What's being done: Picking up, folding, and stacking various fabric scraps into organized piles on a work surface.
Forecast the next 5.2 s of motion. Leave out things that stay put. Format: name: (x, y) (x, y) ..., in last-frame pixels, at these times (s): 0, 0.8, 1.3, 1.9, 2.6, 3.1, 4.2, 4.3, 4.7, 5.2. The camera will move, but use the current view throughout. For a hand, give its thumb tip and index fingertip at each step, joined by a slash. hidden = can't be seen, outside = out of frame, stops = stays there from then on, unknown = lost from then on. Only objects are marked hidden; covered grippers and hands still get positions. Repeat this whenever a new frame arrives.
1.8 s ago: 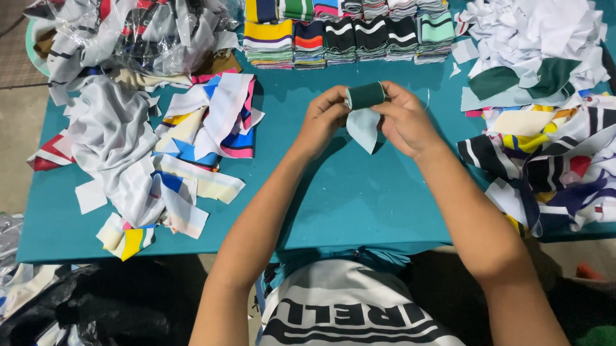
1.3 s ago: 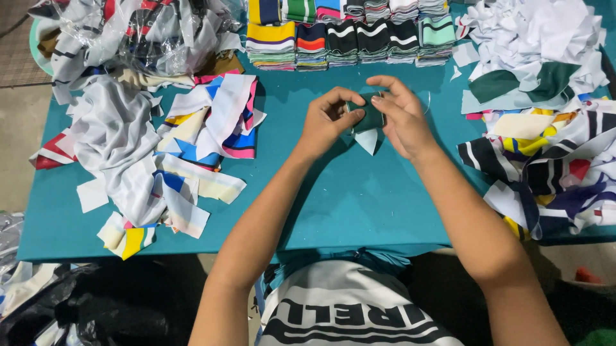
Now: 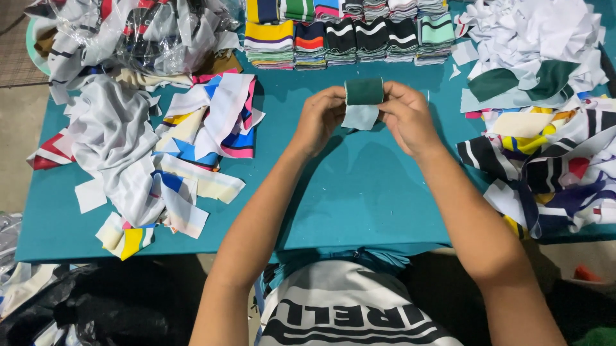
dark green fabric strip with pale underside: (364, 97) (366, 112) (361, 101) (362, 99) (377, 82) (405, 17) (397, 35) (396, 37) (397, 37) (402, 34)
left hand: (346, 98)/(361, 100) (358, 101)/(354, 77) (356, 96)/(358, 87) (353, 101)/(348, 79) (329, 85)/(328, 77) (333, 92)/(337, 90) (339, 95)/(342, 94) (339, 94)/(343, 94) (339, 95)/(343, 95) (343, 96)/(347, 98)
right hand: (377, 102)/(370, 95) (385, 96)/(375, 90) (373, 102)/(378, 80) (371, 100)/(369, 96) (389, 82)/(391, 76) (416, 15)/(425, 17) (396, 31)/(398, 24) (397, 39)/(398, 30) (394, 40)/(398, 27) (404, 48)/(406, 38)

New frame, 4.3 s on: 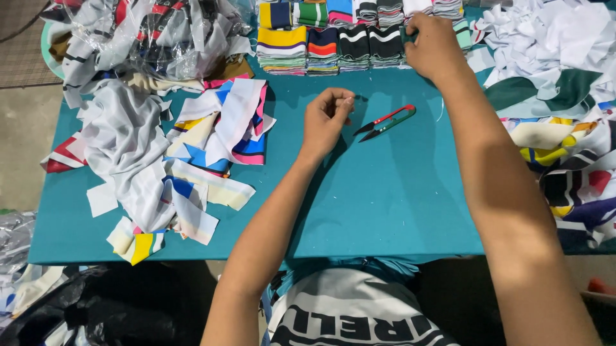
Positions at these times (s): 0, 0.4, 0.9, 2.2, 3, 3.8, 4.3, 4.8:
dark green fabric strip with pale underside: (539, 94) (539, 94) (539, 94) (451, 108) (350, 97) (371, 118) (347, 98) (371, 101)
left hand: (350, 99)/(354, 99) (350, 99)/(353, 99) (354, 101)/(357, 102) (356, 108)/(360, 97) (228, 86)/(230, 81) (340, 92)/(333, 66) (306, 87)/(318, 75) (363, 108)/(369, 83)
right hand: (408, 42)/(410, 33) (406, 44)/(410, 30) (417, 52)/(419, 41) (359, 121)/(361, 106) (383, 100)/(377, 91) (410, 84)/(397, 84) (384, 106)/(382, 96) (379, 114)/(382, 73)

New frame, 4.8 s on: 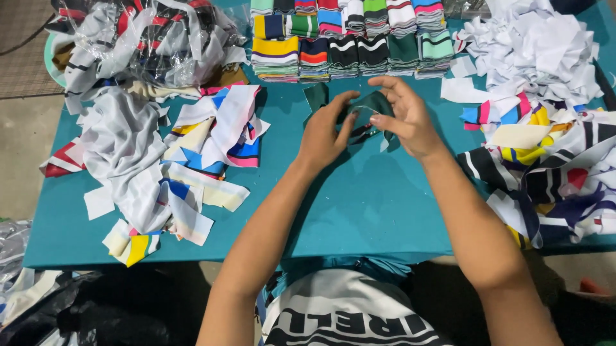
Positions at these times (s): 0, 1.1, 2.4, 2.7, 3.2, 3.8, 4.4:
dark green fabric strip with pale underside: (358, 106) (353, 117) (353, 134) (353, 133) (352, 136) (353, 126) (357, 143)
left hand: (353, 114)/(358, 91) (358, 111)/(354, 99) (355, 111)/(352, 104) (346, 104)/(346, 114) (347, 108)/(346, 114) (361, 129)/(358, 116) (353, 111)/(352, 101)
right hand: (368, 119)/(370, 81) (365, 112)/(371, 96) (363, 105)/(357, 113) (359, 106)/(353, 112) (358, 106)/(353, 112) (369, 97)/(363, 101) (370, 95)/(368, 100)

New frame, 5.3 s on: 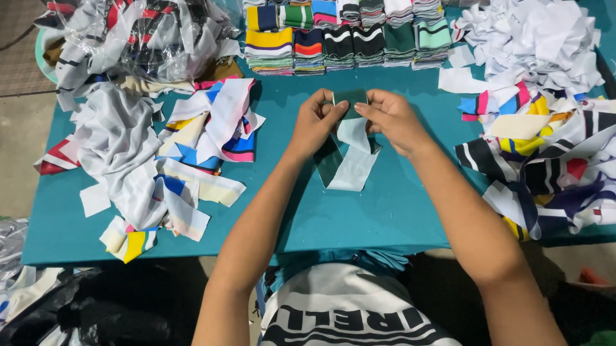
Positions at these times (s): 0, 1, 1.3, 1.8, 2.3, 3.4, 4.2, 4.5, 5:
left hand: (345, 105)/(342, 106) (339, 104)/(349, 102) (333, 95)/(341, 122) (351, 109)/(352, 106) (343, 99)/(344, 100) (343, 104)/(348, 102) (353, 111)/(347, 93) (346, 102)/(346, 103) (343, 99)/(346, 105)
right hand: (354, 105)/(359, 110) (364, 104)/(357, 99) (378, 102)/(363, 99) (362, 99)/(356, 94) (351, 107)/(352, 106) (356, 107)/(353, 105) (360, 103)/(355, 96) (357, 101)/(357, 83) (348, 112)/(347, 110)

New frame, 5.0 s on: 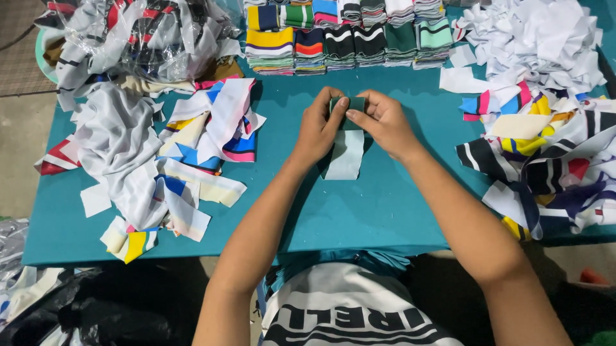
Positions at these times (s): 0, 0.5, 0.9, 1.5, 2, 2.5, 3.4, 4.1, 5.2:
left hand: (343, 98)/(347, 104) (353, 104)/(351, 107) (347, 107)/(346, 101) (332, 105)/(348, 103) (355, 113)/(352, 104) (350, 110)/(347, 94) (344, 101)/(343, 108) (336, 96)/(337, 106) (346, 100)/(348, 99)
right hand: (349, 111)/(348, 109) (351, 105)/(343, 99) (355, 105)/(348, 99) (369, 102)/(359, 97) (366, 98)/(356, 95) (359, 103)/(356, 99) (353, 105)/(349, 114) (347, 119)/(340, 116) (345, 113)/(339, 103)

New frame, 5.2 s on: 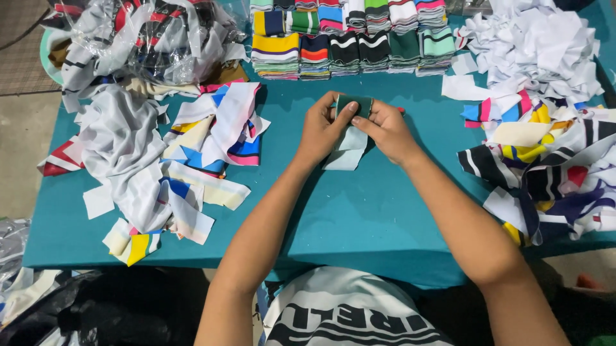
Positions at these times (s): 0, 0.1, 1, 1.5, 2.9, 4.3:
left hand: (351, 103)/(352, 103) (353, 105)/(354, 103) (347, 107)/(353, 102) (334, 90)/(348, 101) (345, 102)/(353, 96) (337, 92)/(348, 103)
right hand: (350, 116)/(344, 106) (356, 112)/(349, 104) (358, 108)/(352, 97) (370, 104)/(355, 100) (358, 109)/(348, 103) (372, 101)/(360, 99)

